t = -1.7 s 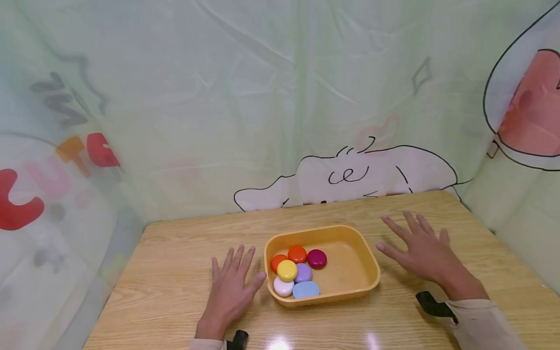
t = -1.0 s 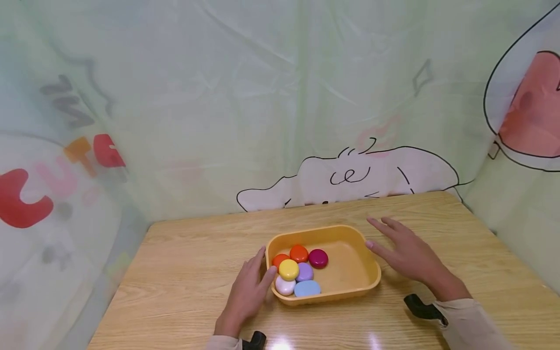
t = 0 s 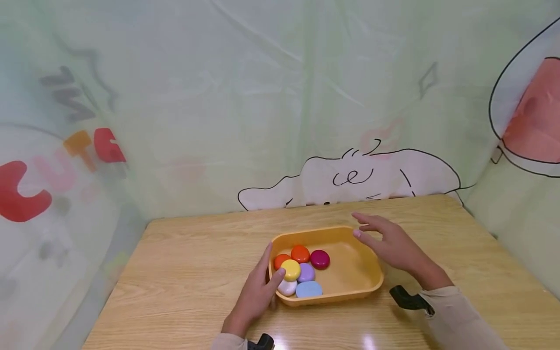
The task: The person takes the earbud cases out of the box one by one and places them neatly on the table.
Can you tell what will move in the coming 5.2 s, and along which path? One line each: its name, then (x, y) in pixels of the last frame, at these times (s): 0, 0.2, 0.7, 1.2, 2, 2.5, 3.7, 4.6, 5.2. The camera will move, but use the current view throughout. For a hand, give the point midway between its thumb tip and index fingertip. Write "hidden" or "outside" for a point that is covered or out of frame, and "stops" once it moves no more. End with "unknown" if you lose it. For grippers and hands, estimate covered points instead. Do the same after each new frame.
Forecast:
magenta round earbud case: (320, 260) (320, 260) (320, 260) (320, 260) (320, 260) (320, 260) (323, 268) (336, 247) (349, 241)
right hand: (365, 223) (359, 225) (347, 228) (337, 233) (330, 246) (330, 255) (331, 269) (342, 247) (357, 241)

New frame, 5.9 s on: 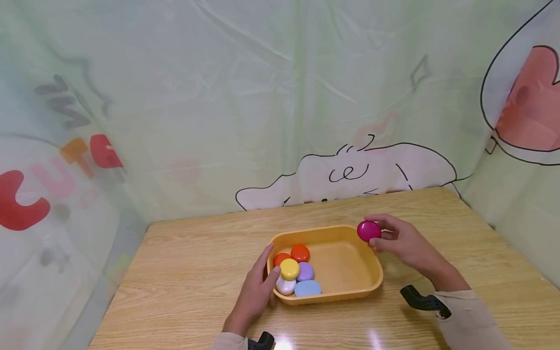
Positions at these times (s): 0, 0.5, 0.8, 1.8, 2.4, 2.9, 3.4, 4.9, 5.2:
magenta round earbud case: (368, 231) (376, 230) (384, 230) (385, 238) stops
right hand: (377, 229) (384, 228) (392, 228) (400, 237) (403, 236) (402, 229) (388, 221) (318, 236) (310, 247)

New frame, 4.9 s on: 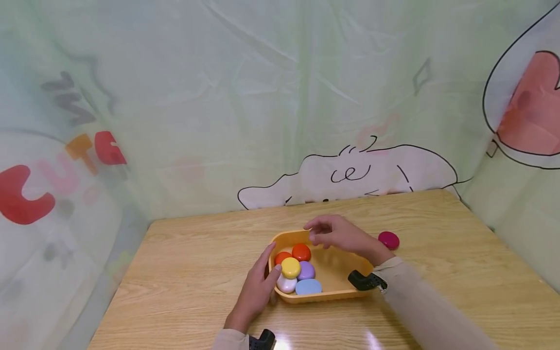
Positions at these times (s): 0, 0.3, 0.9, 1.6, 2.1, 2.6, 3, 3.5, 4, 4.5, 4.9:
yellow round earbud case: (291, 267) (291, 267) (291, 267) (290, 267) (292, 265) (294, 260) (302, 251) (315, 239) (333, 237) (348, 236) (360, 235)
right hand: (319, 235) (312, 246) (303, 259) (301, 267) (299, 267) (301, 261) (309, 250) (323, 236) (342, 234) (356, 233) (369, 231)

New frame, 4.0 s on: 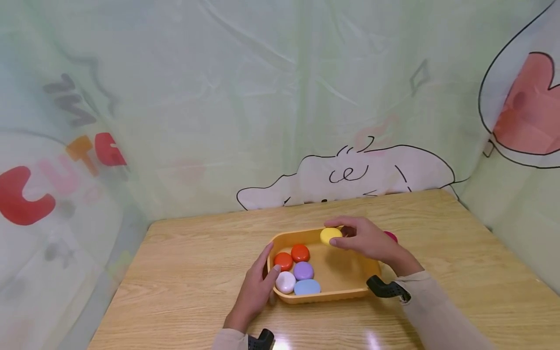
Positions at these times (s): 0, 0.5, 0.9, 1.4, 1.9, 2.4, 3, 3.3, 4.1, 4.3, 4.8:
yellow round earbud case: (331, 236) (345, 236) (358, 235) (373, 233) (383, 230) (395, 227) (404, 232) (406, 234) (410, 238) stops
right hand: (339, 234) (354, 233) (367, 231) (381, 229) (392, 225) (405, 222) (413, 227) (415, 230) (421, 233) (428, 230) (403, 216)

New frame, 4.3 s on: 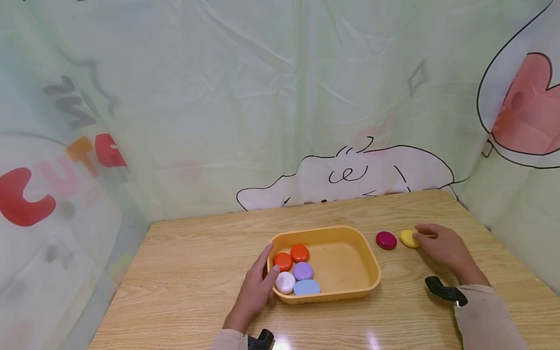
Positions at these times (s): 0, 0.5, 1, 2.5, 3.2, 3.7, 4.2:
right hand: (427, 230) (402, 216) (373, 209) (315, 262) (314, 272) stops

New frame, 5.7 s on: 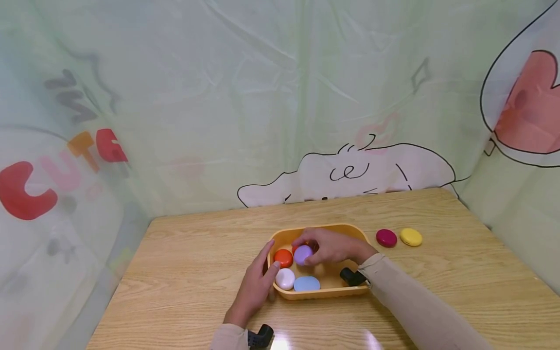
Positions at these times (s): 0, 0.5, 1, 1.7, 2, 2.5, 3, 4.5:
purple round earbud case: (304, 256) (304, 253) (312, 234) (346, 233) (355, 234) (371, 235) (387, 233) (396, 255)
right hand: (311, 256) (311, 254) (319, 236) (351, 231) (360, 232) (377, 232) (393, 230) (404, 254)

